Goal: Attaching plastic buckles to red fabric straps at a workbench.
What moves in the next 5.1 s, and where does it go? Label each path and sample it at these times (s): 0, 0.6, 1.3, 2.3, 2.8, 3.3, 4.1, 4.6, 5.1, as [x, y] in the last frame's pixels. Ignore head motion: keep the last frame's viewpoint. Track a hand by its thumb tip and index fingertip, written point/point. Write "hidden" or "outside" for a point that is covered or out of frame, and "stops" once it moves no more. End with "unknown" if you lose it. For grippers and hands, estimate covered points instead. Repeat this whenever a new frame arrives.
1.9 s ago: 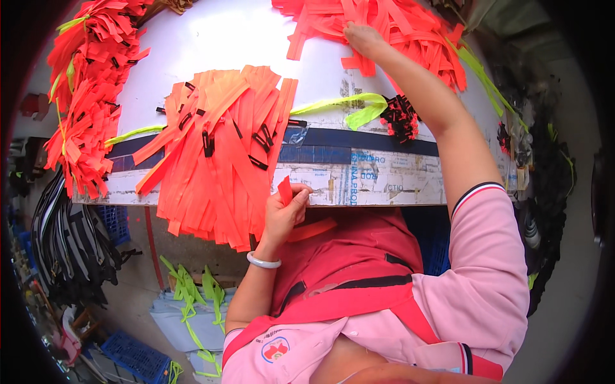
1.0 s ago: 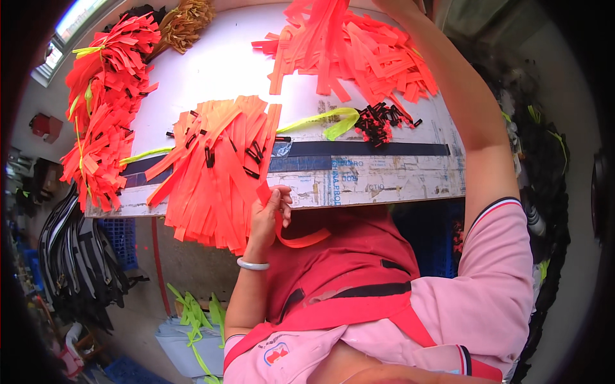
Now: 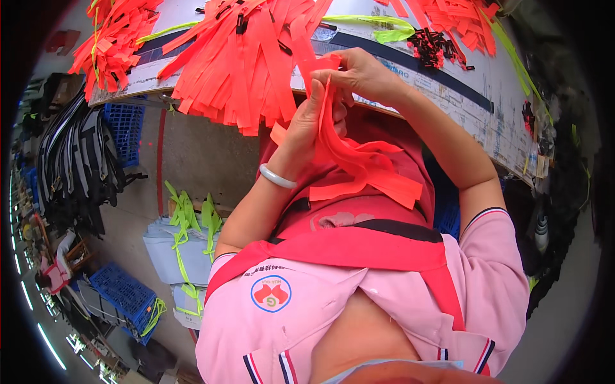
bundle of red fabric straps: [329, 110] [322, 101] [327, 104] [327, 104] [315, 99] [304, 82] [316, 114] [312, 118] [302, 115]
left hand: [309, 80]/[343, 98] [324, 101]/[332, 90] [349, 117]/[350, 116] [343, 108]/[340, 93] [328, 83]/[328, 74] [314, 53]/[324, 55] [333, 116]/[338, 114] [323, 113]/[332, 109] [323, 115]/[322, 108]
right hand: [315, 77]/[319, 83] [331, 121]/[339, 108] [311, 39]/[316, 52] [323, 65]/[327, 59] [315, 71]/[310, 46] [308, 120]/[307, 113] [344, 92]/[341, 96] [333, 90]/[333, 100] [334, 112]/[333, 120]

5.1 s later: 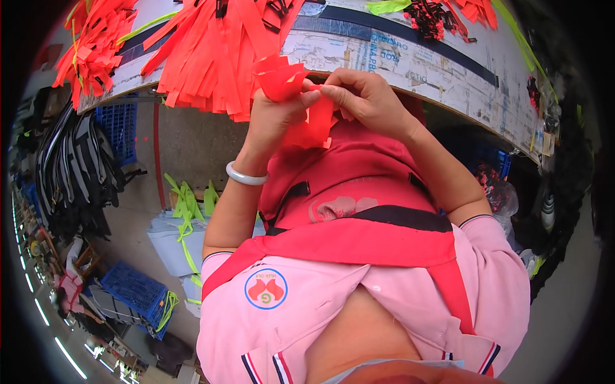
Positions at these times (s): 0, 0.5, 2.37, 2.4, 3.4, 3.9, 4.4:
bundle of red fabric straps: [293, 96] [321, 117] [318, 112] [317, 113] [312, 111] [335, 98] [305, 100]
handful of black plastic buckles: [429, 25] [429, 25] [441, 47] [441, 46] [453, 54] [370, 71] [385, 80]
left hand: [316, 94]/[315, 87] [327, 107]/[328, 104] [335, 117]/[338, 115] [335, 117]/[338, 115] [331, 112]/[335, 111] [353, 103]/[356, 95] [327, 109]/[330, 99]
right hand: [328, 90]/[328, 99] [333, 108]/[335, 115] [449, 44]/[445, 46] [446, 45]/[446, 46] [462, 32]/[454, 37] [370, 43]/[367, 63] [384, 55]/[381, 72]

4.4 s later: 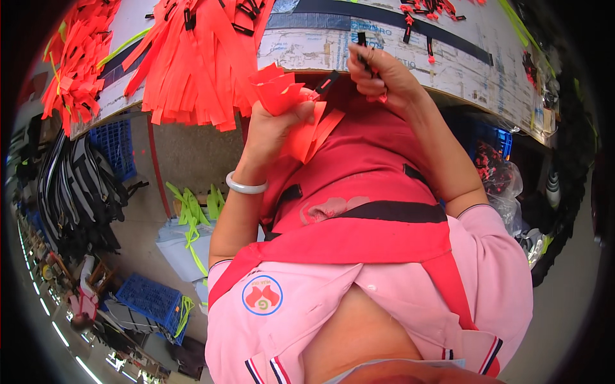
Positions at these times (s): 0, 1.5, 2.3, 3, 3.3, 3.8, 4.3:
bundle of red fabric straps: [286, 101] [299, 105] [294, 105] [266, 103] [263, 106] stops
handful of black plastic buckles: [369, 69] [337, 95] [331, 99] [346, 98] [334, 115] [332, 120] [332, 120]
black buckle with red tip: [324, 85] hidden hidden [305, 125] [299, 131] [297, 138] [299, 141]
single red fabric strap: hidden hidden hidden [316, 117] [310, 135] [308, 145] [308, 148]
left hand: [311, 107]/[313, 97] [320, 102]/[324, 101] [317, 103]/[320, 97] [295, 104]/[298, 97] [290, 106]/[295, 99] [292, 110]/[296, 105] [292, 113]/[297, 109]
right hand: [365, 43]/[364, 62] [330, 91]/[324, 90] [323, 99]/[317, 95] [327, 89]/[324, 90] [318, 109]/[316, 108] [313, 120]/[316, 116] [315, 119]/[316, 115]

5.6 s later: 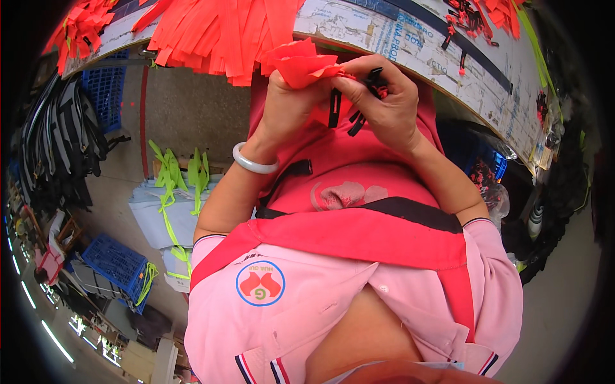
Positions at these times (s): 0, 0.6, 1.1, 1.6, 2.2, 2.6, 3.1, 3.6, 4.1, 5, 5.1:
bundle of red fabric straps: [301, 69] [306, 76] [309, 78] [313, 81] [314, 77] [307, 73] [291, 66] [300, 80] [293, 71] stops
handful of black plastic buckles: [371, 90] [366, 94] [364, 97] [368, 97] [369, 95] [367, 95] [368, 95] [358, 105] [362, 102] [364, 92] [358, 94]
black buckle with red tip: [334, 106] [333, 110] [333, 112] [332, 113] [332, 111] [331, 110] [331, 101] [321, 109] [335, 107] stops
left hand: [331, 84]/[336, 66] [331, 86]/[335, 78] [335, 88]/[339, 80] [336, 89]/[342, 78] [334, 81]/[340, 68] [333, 86]/[339, 78] [327, 82]/[331, 72] [329, 91]/[330, 88] [334, 87]/[334, 80] [329, 77]/[330, 74] [329, 79]/[331, 76]
right hand: [340, 83]/[342, 71] [337, 87]/[339, 80] [339, 90]/[341, 82] [341, 89]/[346, 81] [343, 88]/[346, 78] [342, 87]/[344, 77] [341, 91]/[345, 83] [335, 103]/[341, 96] [343, 91]/[341, 91] [337, 89]/[341, 85] [334, 89]/[339, 84]

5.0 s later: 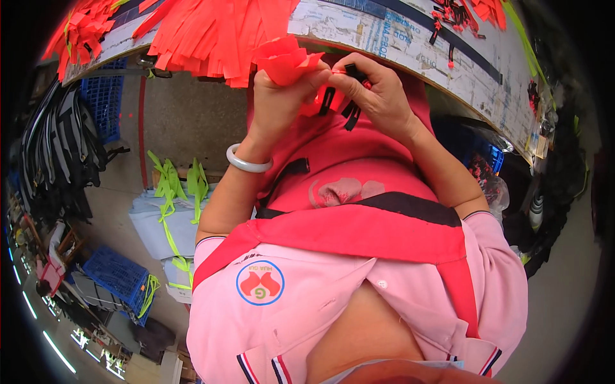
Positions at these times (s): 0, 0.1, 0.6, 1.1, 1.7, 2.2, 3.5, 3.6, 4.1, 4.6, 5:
bundle of red fabric straps: [286, 65] [286, 65] [274, 96] [262, 105] [289, 74] [289, 66] [315, 73] [299, 67] [302, 77] [304, 84] [309, 86]
handful of black plastic buckles: [356, 84] [350, 87] [340, 101] outside [325, 54] [348, 71] [337, 103] [338, 69] [351, 74] [362, 96] [358, 73]
black buckle with red tip: [327, 99] [325, 100] [318, 107] outside hidden hidden hidden hidden hidden hidden hidden
single red fabric strap: [322, 104] [320, 106] [318, 54] [270, 21] [271, 8] hidden hidden hidden hidden hidden hidden
left hand: [321, 73]/[322, 70] [321, 75]/[323, 72] [254, 48]/[262, 46] [243, 75]/[254, 73] [304, 64]/[311, 62] [318, 64]/[320, 60] [328, 73]/[327, 75] [321, 69]/[322, 73] [330, 88]/[328, 86] [332, 96]/[333, 93] [336, 97]/[334, 97]
right hand: [330, 82]/[333, 79] [327, 83]/[332, 79] [322, 96]/[322, 90] outside [302, 52]/[305, 50] [333, 69]/[331, 63] [317, 77]/[319, 90] [324, 61]/[325, 73] [334, 54]/[326, 69] [339, 62]/[337, 89] [342, 59]/[324, 62]

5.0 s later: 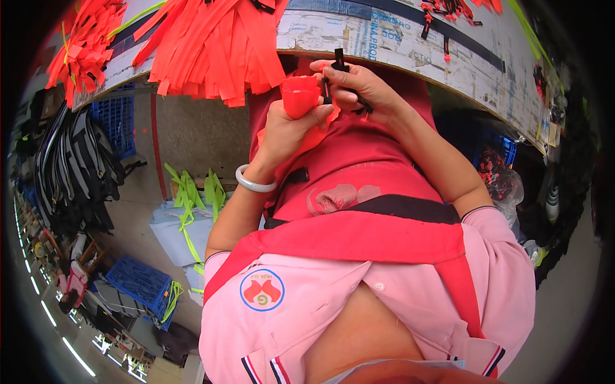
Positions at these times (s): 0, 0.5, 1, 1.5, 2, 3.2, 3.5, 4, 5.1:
bundle of red fabric straps: [301, 100] [288, 99] [293, 100] [292, 101] [275, 97] [257, 83] [258, 85] [251, 85] [256, 89]
handful of black plastic buckles: [348, 82] [354, 85] [353, 100] [344, 110] [380, 93] [344, 82] [338, 79] stops
black buckle with red tip: [326, 90] [336, 103] [334, 95] [322, 106] [326, 103] [319, 106] [320, 109] [312, 104] [314, 91]
left hand: [328, 109]/[326, 109] [313, 107]/[318, 98] [316, 105]/[320, 99] [311, 106]/[315, 99] [303, 97]/[307, 90] [290, 89]/[298, 81] [290, 90]/[299, 82] [281, 87]/[292, 82] [284, 90]/[289, 87]
right hand: [329, 69]/[313, 74] [330, 87]/[322, 84] [329, 102]/[327, 93] [334, 106]/[315, 93] [344, 93]/[348, 81] [314, 90]/[317, 91] [315, 88]/[316, 90] [312, 88]/[316, 91] [314, 78]/[312, 79]

